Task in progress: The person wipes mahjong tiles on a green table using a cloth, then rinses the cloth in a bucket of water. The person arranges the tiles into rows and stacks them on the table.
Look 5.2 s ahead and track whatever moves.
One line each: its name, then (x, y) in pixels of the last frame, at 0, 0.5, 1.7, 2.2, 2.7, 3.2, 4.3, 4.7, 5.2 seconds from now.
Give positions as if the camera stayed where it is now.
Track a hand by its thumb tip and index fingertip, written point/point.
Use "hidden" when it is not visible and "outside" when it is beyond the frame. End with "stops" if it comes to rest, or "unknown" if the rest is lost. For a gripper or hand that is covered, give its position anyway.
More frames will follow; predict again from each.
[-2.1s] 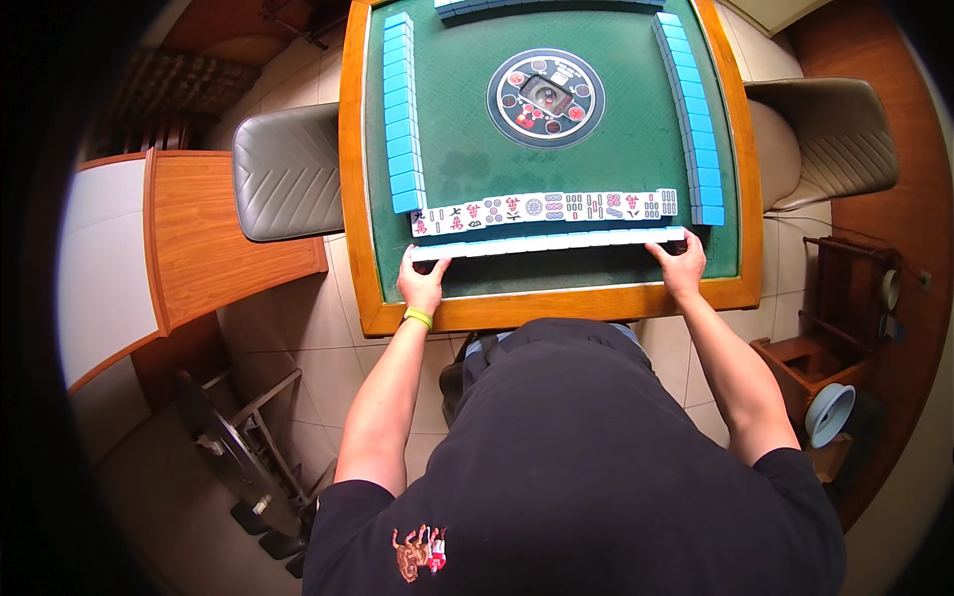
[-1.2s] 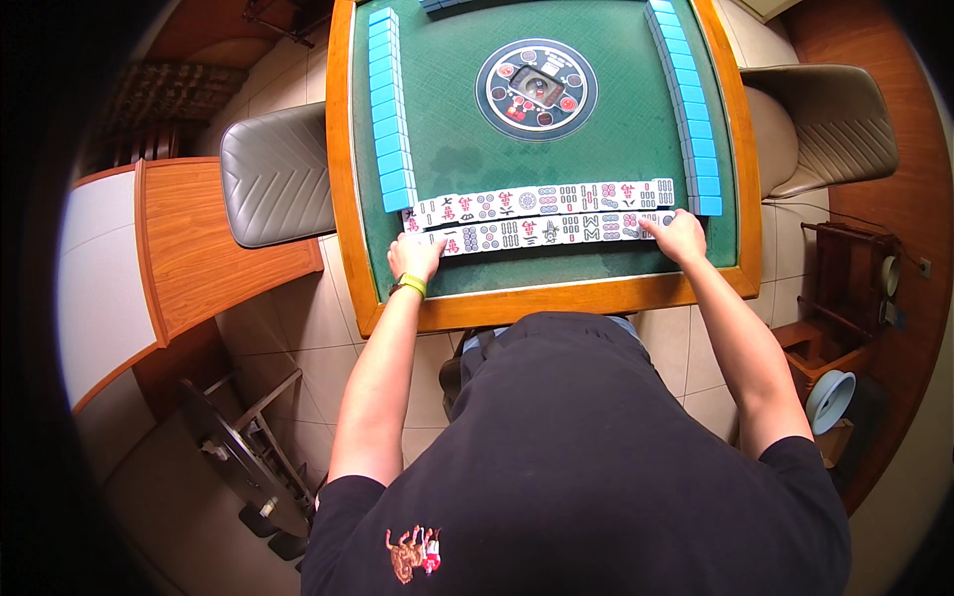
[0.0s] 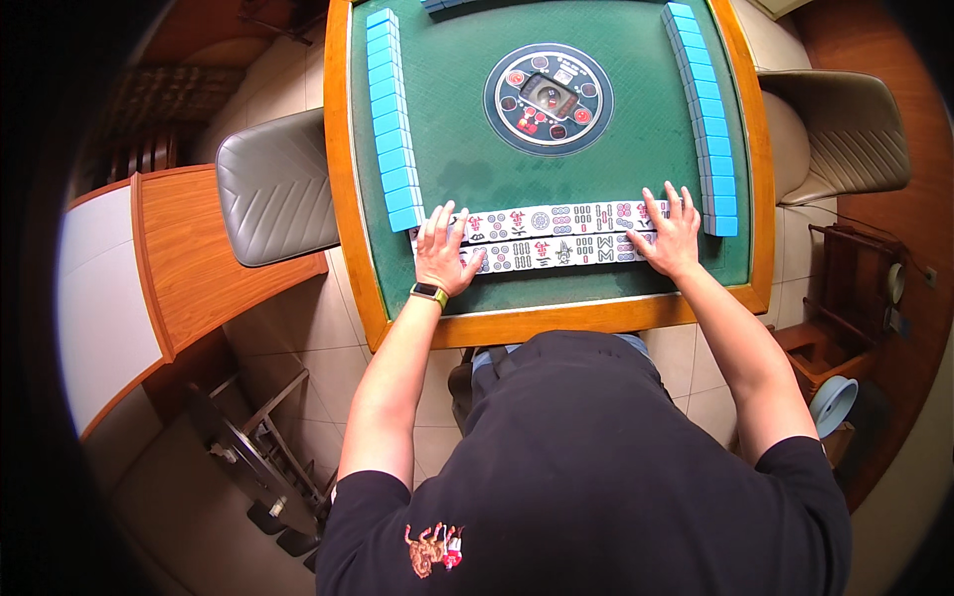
row of mahjong tiles: (549, 253) (543, 257) (562, 290) stops
row of mahjong tiles: (552, 221) (549, 229) (559, 259) (558, 268) stops
row of blue-backed mahjong tiles: (711, 110) (711, 110) (711, 110) (711, 110) (711, 110) (699, 112) (621, 157) (575, 192) (572, 192)
row of blue-backed mahjong tiles: (698, 115) (698, 115) (698, 115) (698, 115) (698, 115) (685, 115) (616, 171) (575, 205) (575, 203)
left hand: (480, 250)/(461, 210) (485, 258)/(469, 217) (556, 297)/(541, 246) (498, 288)/(484, 256) (516, 87)/(502, 75) (679, 23)/(650, 9) (514, 112)/(487, 123) (457, 207)/(447, 227) (461, 218)/(433, 223)
right hand: (630, 232)/(645, 192) (630, 245)/(642, 205) (569, 283)/(579, 234) (643, 258)/(653, 237) (719, 220)/(701, 235) (708, 228)/(699, 236) (709, 206)/(715, 211) (676, 179)/(687, 180) (676, 173)/(688, 167)

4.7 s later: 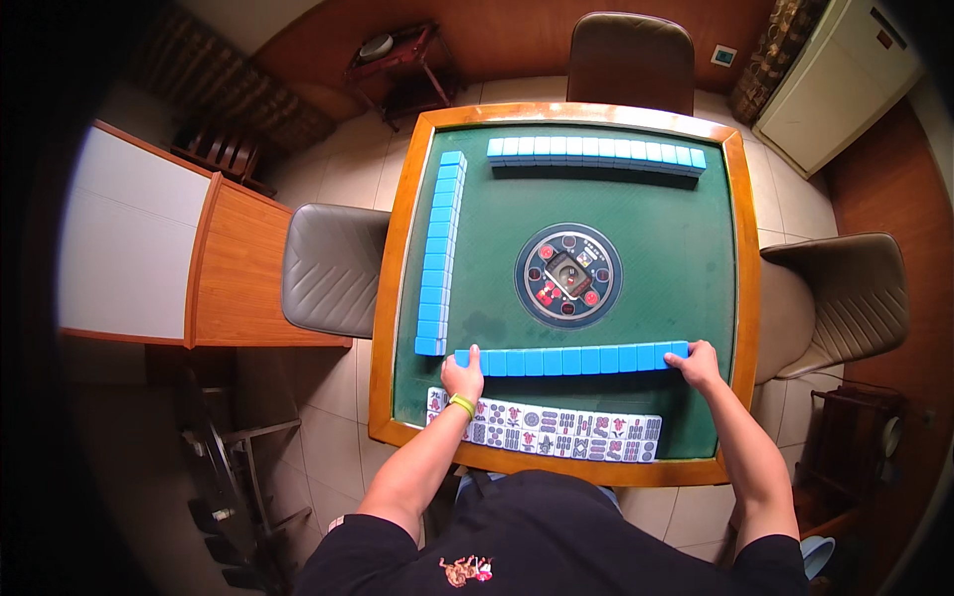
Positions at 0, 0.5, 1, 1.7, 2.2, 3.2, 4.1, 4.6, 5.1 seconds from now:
row of blue-backed mahjong tiles: (571, 361) (570, 360) (564, 360) (569, 330) (570, 329) (571, 306) (576, 288) stops
left hand: (475, 345)/(462, 358) (475, 356)/(452, 351) (491, 369)/(454, 351) (497, 346)/(457, 322) (493, 347)/(460, 319) (483, 311)/(451, 307) (485, 288)/(445, 271) (482, 385)/(455, 364) (491, 377)/(458, 358)
right hand: (667, 358)/(678, 359) (667, 353)/(682, 347) (656, 351)/(691, 342) (657, 332)/(694, 309) (646, 340)/(689, 306) (655, 301)/(690, 294) (657, 269)/(686, 285) (652, 375)/(686, 342) (647, 367)/(684, 338)

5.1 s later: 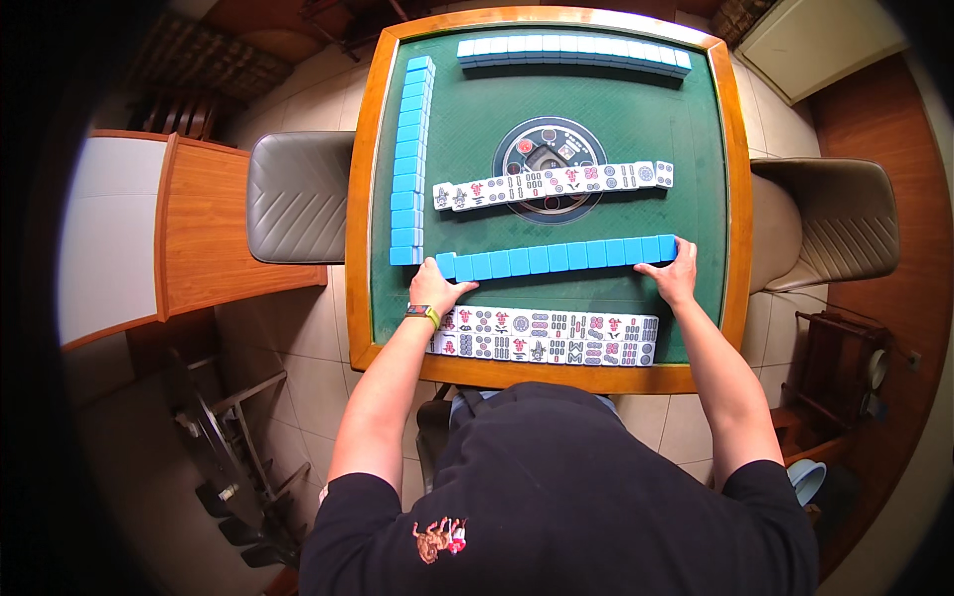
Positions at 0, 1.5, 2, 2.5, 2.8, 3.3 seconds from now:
left hand: (474, 285)/(437, 269) (474, 277)/(433, 261) (476, 266)/(431, 253) (479, 277)/(427, 249) (487, 279)/(463, 234) (483, 288)/(474, 256)
right hand: (638, 268)/(675, 238) (640, 258)/(671, 236) (638, 245)/(672, 230) (647, 258)/(681, 215) (648, 262)/(651, 215) (651, 279)/(641, 246)

